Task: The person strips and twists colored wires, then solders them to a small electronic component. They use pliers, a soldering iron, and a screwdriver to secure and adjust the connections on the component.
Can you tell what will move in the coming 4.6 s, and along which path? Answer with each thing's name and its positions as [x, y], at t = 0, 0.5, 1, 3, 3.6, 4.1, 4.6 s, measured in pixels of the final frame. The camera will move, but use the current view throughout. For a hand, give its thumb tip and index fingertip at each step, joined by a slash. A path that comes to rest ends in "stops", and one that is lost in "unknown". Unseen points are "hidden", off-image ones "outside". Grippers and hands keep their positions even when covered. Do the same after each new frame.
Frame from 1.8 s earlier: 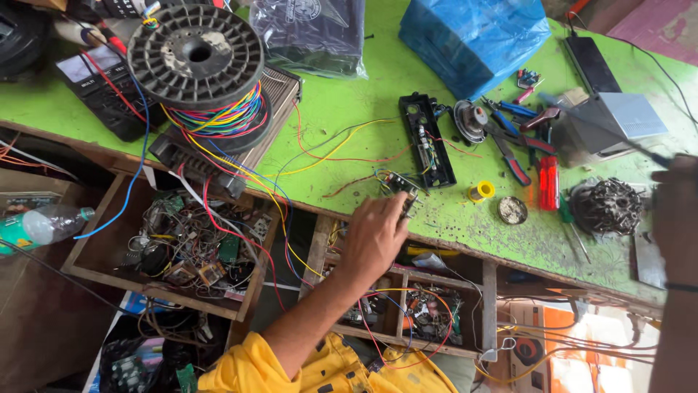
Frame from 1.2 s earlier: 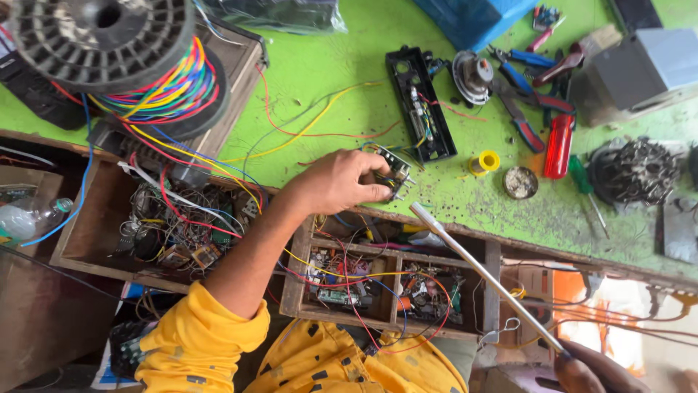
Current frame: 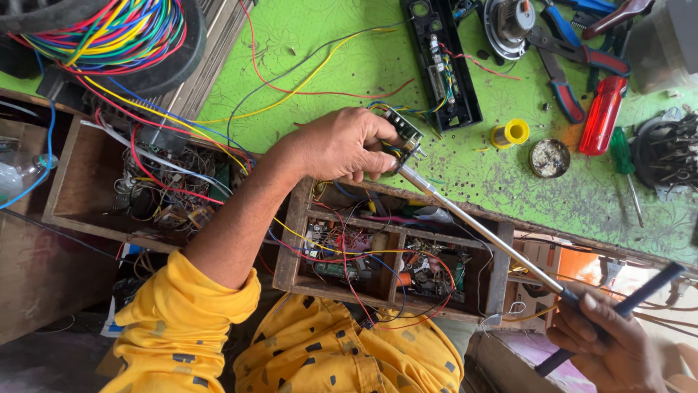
T-handle socket wrench with blue grip: [496, 241] [497, 252] [639, 129] [586, 97] stops
small circuit board with knob shafts and wires: [399, 135] [398, 135] [406, 126] [382, 134] [385, 140] [361, 141] [373, 144]
short black wire: [288, 70] [288, 70] [288, 70] hidden hidden hidden [260, 116]
left hand: [395, 166]/[393, 162] [390, 163]/[394, 152] [398, 164]/[404, 140] unknown
right hand: [592, 299]/[573, 306] [586, 336]/[578, 319] [622, 219]/[627, 204] [580, 268]/[594, 254] unknown

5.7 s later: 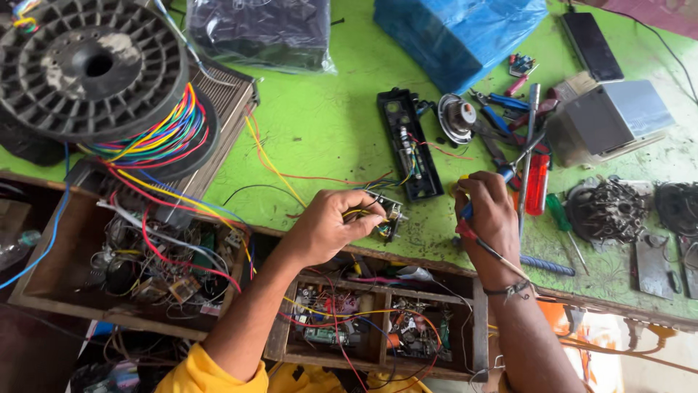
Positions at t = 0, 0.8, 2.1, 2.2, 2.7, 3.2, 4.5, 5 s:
blue-handled soldering iron: [504, 177] [638, 269] [558, 285] [558, 285] [557, 285] [556, 281] [482, 300] [476, 292]
small circuit board with knob shafts and wires: [384, 214] [382, 222] [369, 229] [368, 229] [372, 231] [375, 230] [383, 228] [382, 228]
left hand: [378, 221]/[378, 216] [377, 234]/[379, 222] [375, 234]/[371, 227] [375, 235]/[371, 228] [374, 237]/[372, 227] [375, 237]/[374, 226] [376, 246]/[375, 230] [375, 248]/[375, 231]
right hand: [460, 199]/[462, 182] [604, 302]/[620, 279] [579, 312]/[592, 310] [579, 311]/[589, 309] [578, 312]/[591, 308] [581, 311]/[590, 302] [520, 307]/[527, 320] [507, 317]/[522, 310]

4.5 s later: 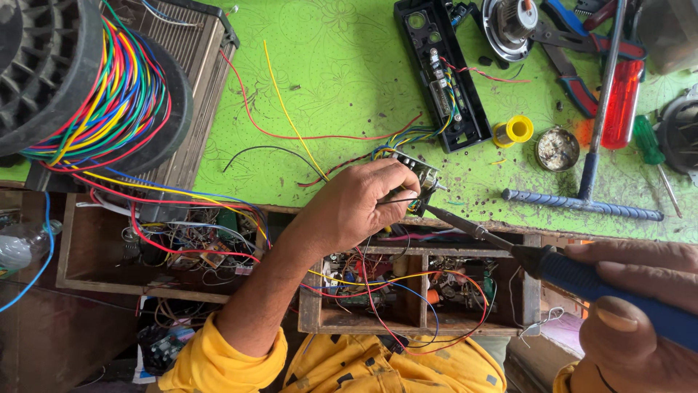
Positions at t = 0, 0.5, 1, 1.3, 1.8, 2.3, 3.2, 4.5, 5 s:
blue-handled soldering iron: [551, 265] [547, 260] [549, 258] [549, 260] [530, 218] [489, 197] [566, 207] [513, 117] [499, 116]
small circuit board with knob shafts and wires: [417, 180] [416, 180] [416, 180] [416, 180] [410, 179] [373, 165] [419, 163] [426, 148] [425, 144]
short black wire: [292, 152] [292, 152] [292, 151] [292, 152] [277, 143] [257, 138] hidden hidden hidden
left hand: [412, 208]/[409, 188] [410, 210]/[409, 189] [410, 209]/[408, 190] [410, 209]/[408, 190] [402, 166]/[394, 141] [392, 125]/[380, 128] [418, 286]/[417, 263] [415, 224]/[408, 210] [418, 213]/[407, 202]
right hand: [605, 274]/[609, 284] [592, 292]/[606, 277] [594, 293]/[615, 256] [589, 288]/[605, 276] [472, 261]/[481, 257] [394, 237]/[429, 208] [478, 227]/[487, 218] [454, 182]/[437, 151] [432, 183]/[432, 152]

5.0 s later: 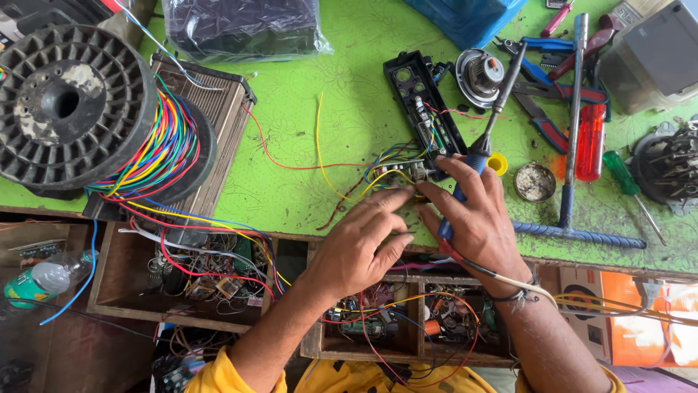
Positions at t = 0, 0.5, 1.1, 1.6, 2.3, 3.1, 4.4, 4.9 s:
blue-handled soldering iron: [478, 153] [470, 150] [470, 150] [471, 151] [466, 152] [528, 192] [591, 267] [585, 262]
left hand: [409, 240]/[399, 229] [402, 244]/[399, 233] [411, 250]/[402, 233] [415, 247]/[408, 229] [420, 235]/[408, 223] [415, 209]/[407, 203] [415, 210]/[398, 211] [416, 210]/[400, 211]
right hand: [423, 213]/[420, 185] [422, 213]/[416, 185] [419, 212]/[414, 185] [420, 212]/[414, 185] [421, 213]/[413, 186] [481, 247]/[494, 207] [613, 301]/[621, 286] [607, 298]/[615, 284]

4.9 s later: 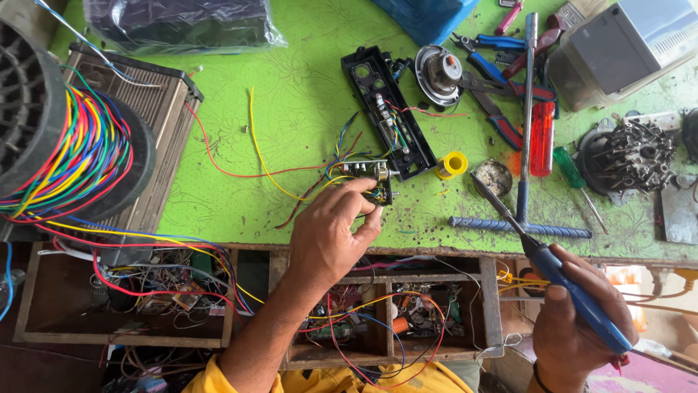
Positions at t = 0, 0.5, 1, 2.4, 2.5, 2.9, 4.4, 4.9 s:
blue-handled soldering iron: [539, 254] [525, 278] [487, 255] [530, 253] [542, 246] [532, 251] [441, 170] [510, 214]
short red wire: [253, 176] [253, 176] [253, 176] [253, 176] [253, 176] [292, 171] [304, 169] [275, 24]
left hand: [379, 211]/[363, 213] [384, 207]/[366, 211] [386, 206]/[368, 207] [324, 168]/[306, 159] [275, 141]/[269, 121] [295, 194]/[294, 183] [294, 157]/[299, 145] [278, 79]/[264, 73]
right hand: [560, 288]/[566, 273] [572, 321]/[574, 288] [502, 282]/[516, 252] [551, 300]/[545, 257] [575, 276]/[553, 255] [564, 302]/[553, 269] [389, 222]/[384, 196] [433, 253]/[441, 233]

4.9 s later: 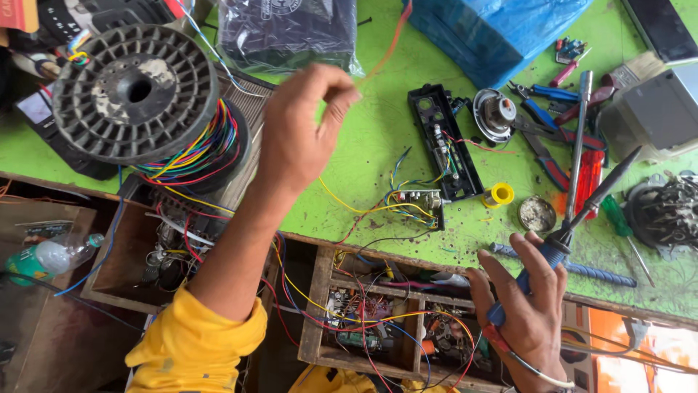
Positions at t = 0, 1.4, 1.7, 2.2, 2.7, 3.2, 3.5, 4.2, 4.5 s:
blue-handled soldering iron: [554, 249] [546, 276] [670, 355] [590, 322] [589, 299] [585, 294] [584, 291] [544, 349] [532, 344]
short red wire: [384, 60] hidden hidden hidden hidden hidden hidden [431, 224] [430, 222]
left hand: [364, 102]/[353, 96] [411, 254]/[418, 241] [421, 246]/[420, 236] [415, 245]/[408, 239] [415, 245]/[406, 242] [414, 245]/[405, 242] [416, 245]/[407, 242] [418, 242]/[413, 238] [419, 241]/[413, 237]
right hand: [473, 277]/[484, 257] [457, 295]/[463, 292] [608, 356]/[621, 339] [612, 357]/[627, 348] [616, 330]/[627, 319] [609, 325]/[620, 315] [612, 326]/[620, 312] outside/[591, 371] outside/[570, 355]

